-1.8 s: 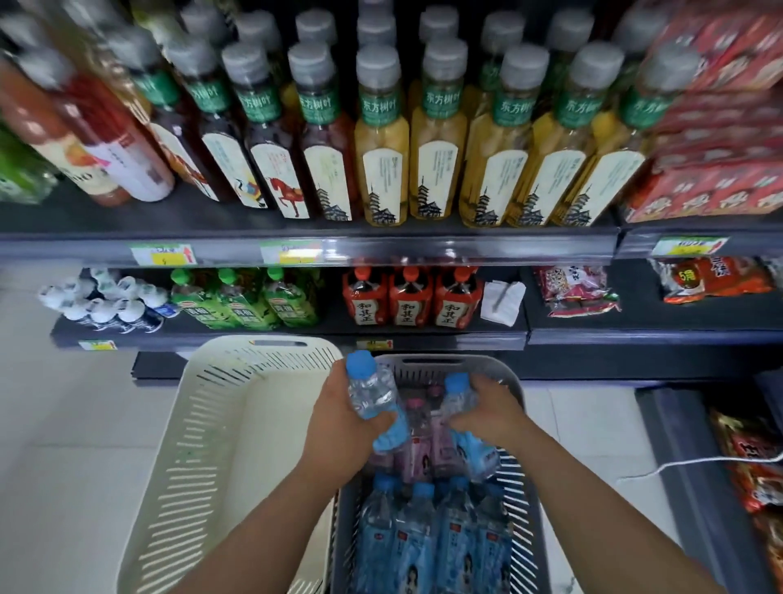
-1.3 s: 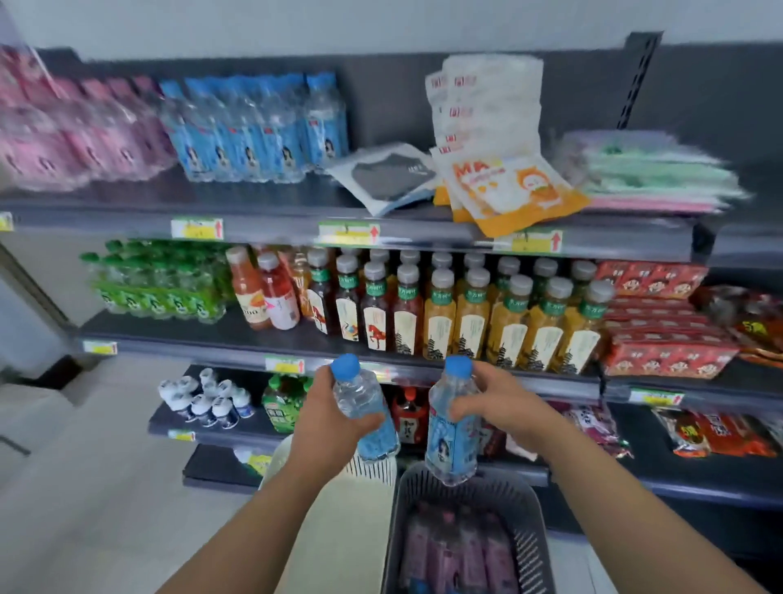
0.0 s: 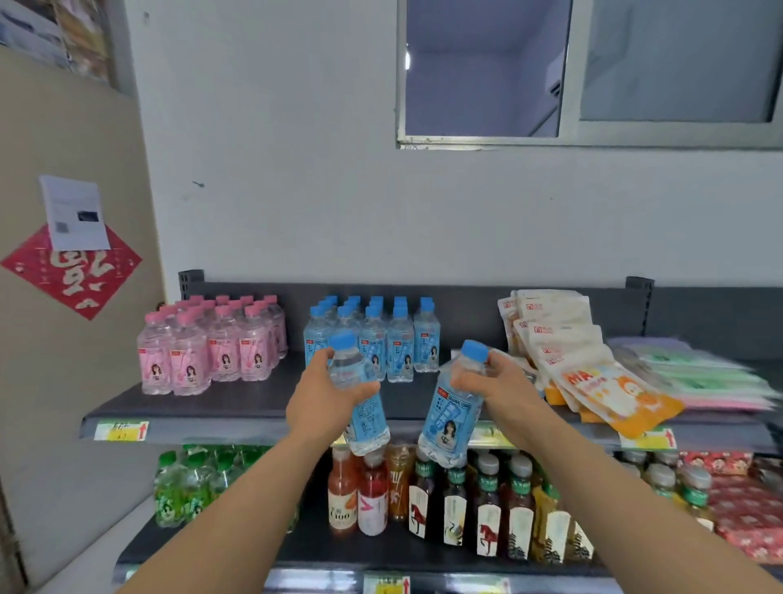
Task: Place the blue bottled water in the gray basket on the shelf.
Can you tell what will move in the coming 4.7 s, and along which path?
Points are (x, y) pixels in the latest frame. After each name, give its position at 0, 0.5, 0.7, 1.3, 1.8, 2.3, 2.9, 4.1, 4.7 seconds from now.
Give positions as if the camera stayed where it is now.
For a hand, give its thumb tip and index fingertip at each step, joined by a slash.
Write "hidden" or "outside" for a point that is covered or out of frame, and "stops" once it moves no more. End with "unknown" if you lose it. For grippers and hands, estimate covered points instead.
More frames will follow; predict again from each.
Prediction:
blue-label water bottle: (358, 396) (371, 360) (371, 356) (369, 355) (345, 364) (310, 354) stops
blue-label water bottle: (454, 404) (433, 358) (427, 355) (427, 351) (427, 347) stops
left hand: (379, 379)/(336, 347) (383, 347)/(344, 328) (381, 347)/(344, 326) (383, 345)/(346, 323) (343, 352)/(326, 346) (324, 344)/(297, 334) (334, 344)/(296, 331) outside outside
right hand: (449, 381)/(455, 363) (432, 332)/(428, 324) (421, 331)/(421, 322) (423, 327)/(431, 313) (417, 335)/(438, 315) (385, 360)/(405, 340) (376, 367)/(396, 354) outside outside

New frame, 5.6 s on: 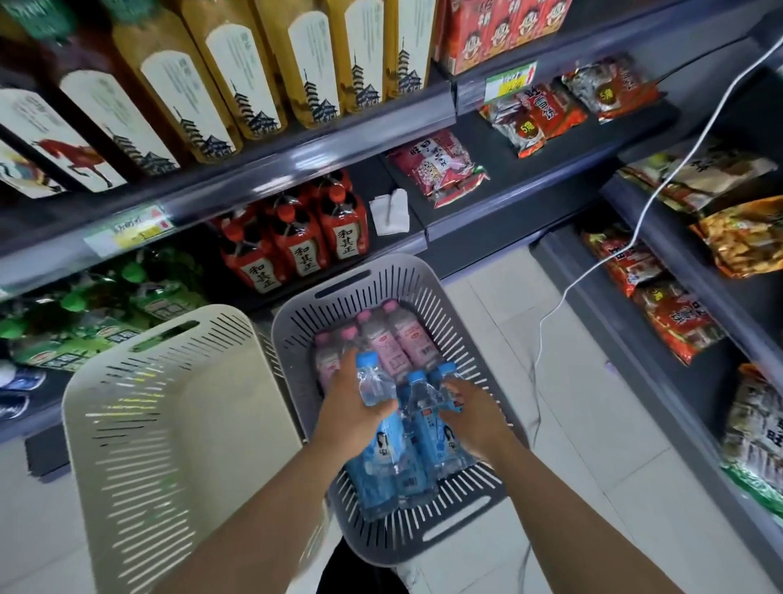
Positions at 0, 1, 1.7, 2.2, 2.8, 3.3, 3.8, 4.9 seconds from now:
blue-label water bottle: (380, 416) (286, 424) hidden hidden hidden hidden hidden hidden
left hand: (400, 401)/(367, 348) (297, 404)/(231, 339) unknown
right hand: (439, 406)/(443, 380) (418, 416)/(432, 353) unknown

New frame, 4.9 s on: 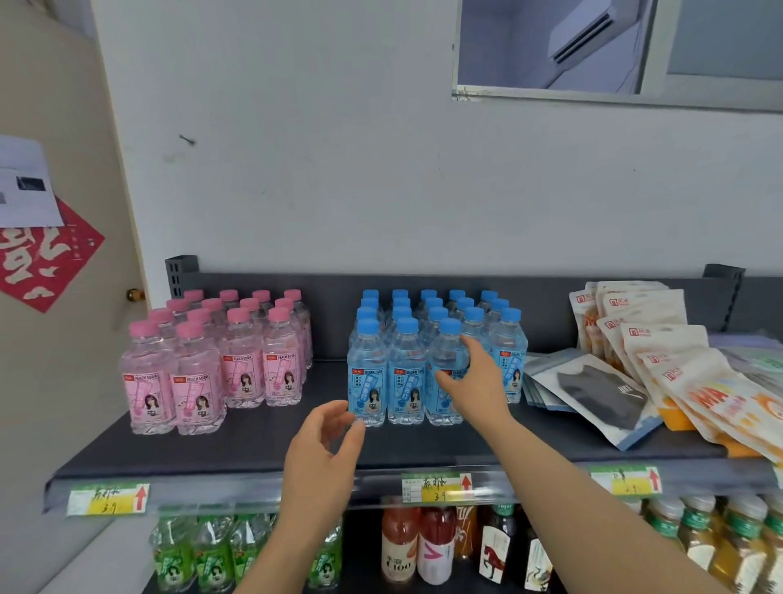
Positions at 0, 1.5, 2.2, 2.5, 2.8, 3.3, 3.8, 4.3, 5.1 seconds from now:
blue-label water bottle: outside outside outside outside outside outside outside outside (608, 520)
blue-label water bottle: hidden outside outside outside outside outside outside outside (706, 513)
left hand: (361, 424)/(353, 403) outside outside outside outside outside outside outside (575, 417)/(522, 414)
right hand: (436, 370)/(461, 334) outside outside outside outside outside outside outside (723, 508)/(716, 419)

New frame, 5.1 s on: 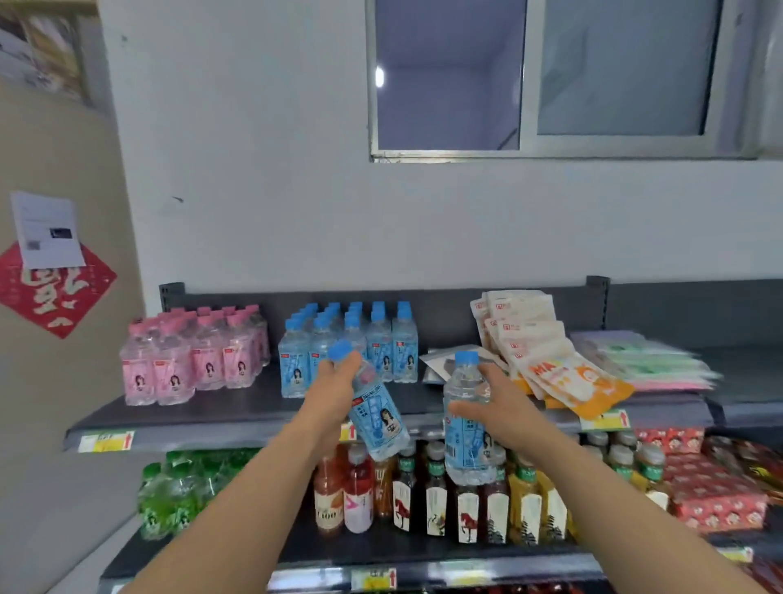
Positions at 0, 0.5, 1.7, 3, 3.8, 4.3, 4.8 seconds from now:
blue-label water bottle: (369, 402) (383, 340) (380, 350) stops
blue-label water bottle: (469, 419) (444, 376) (411, 349) (409, 356) stops
left hand: (359, 350)/(351, 358) (399, 314)/(384, 307) (345, 331)/(344, 322) (450, 467)/(439, 446) outside outside outside
right hand: (447, 400)/(471, 360) (424, 359)/(445, 337) (395, 342)/(415, 317) (538, 496)/(549, 455) outside outside outside

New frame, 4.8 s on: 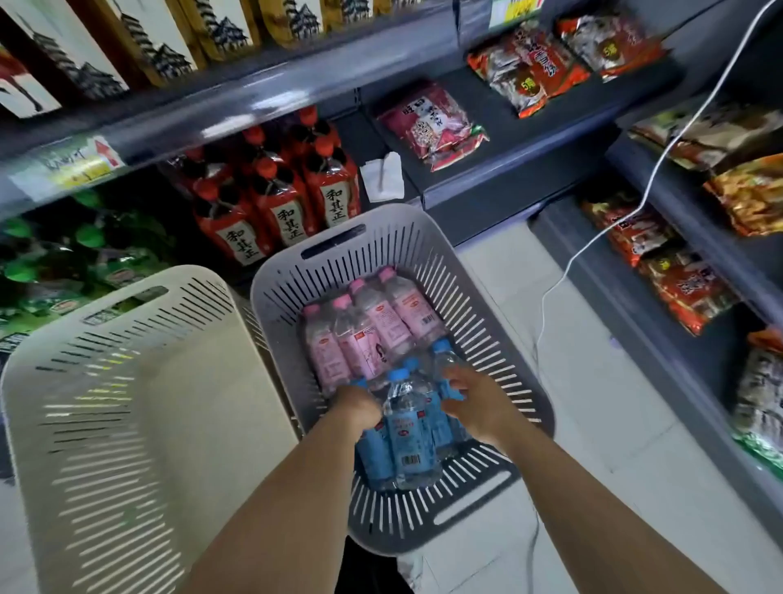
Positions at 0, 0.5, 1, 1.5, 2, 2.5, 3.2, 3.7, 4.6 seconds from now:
blue-label water bottle: (373, 438) (344, 363) (325, 323) (306, 310) hidden hidden hidden hidden hidden
blue-label water bottle: (410, 429) (386, 432) (391, 434) (412, 419) hidden hidden hidden hidden hidden
left hand: (378, 411)/(370, 403) (345, 349)/(316, 314) (325, 309)/(299, 287) (298, 295)/(263, 270) unknown
right hand: (445, 401)/(439, 373) (396, 412)/(407, 381) (378, 439)/(394, 371) (398, 423)/(416, 346) unknown

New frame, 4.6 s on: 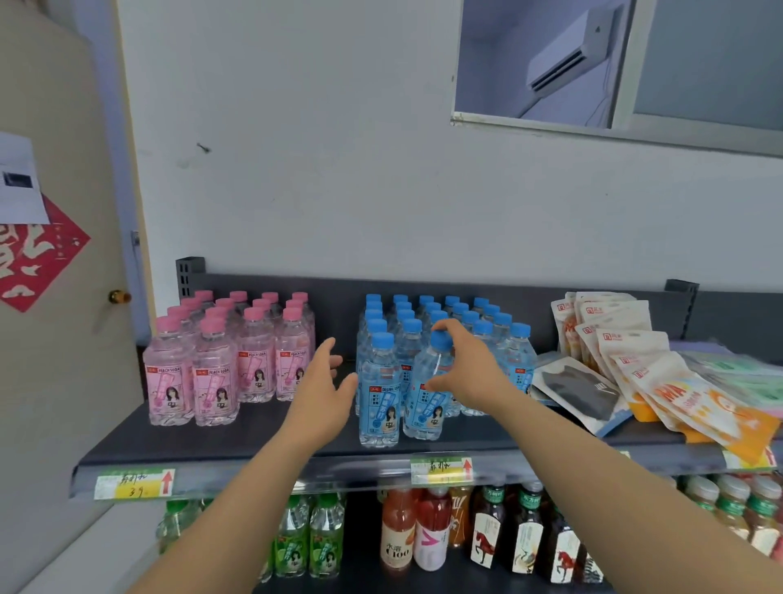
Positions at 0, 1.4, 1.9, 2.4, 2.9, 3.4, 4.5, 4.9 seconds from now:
left hand: (355, 371)/(332, 333) (510, 464)/(491, 426) outside outside outside outside outside outside
right hand: (423, 384)/(430, 332) (602, 499)/(591, 448) outside outside outside outside outside outside

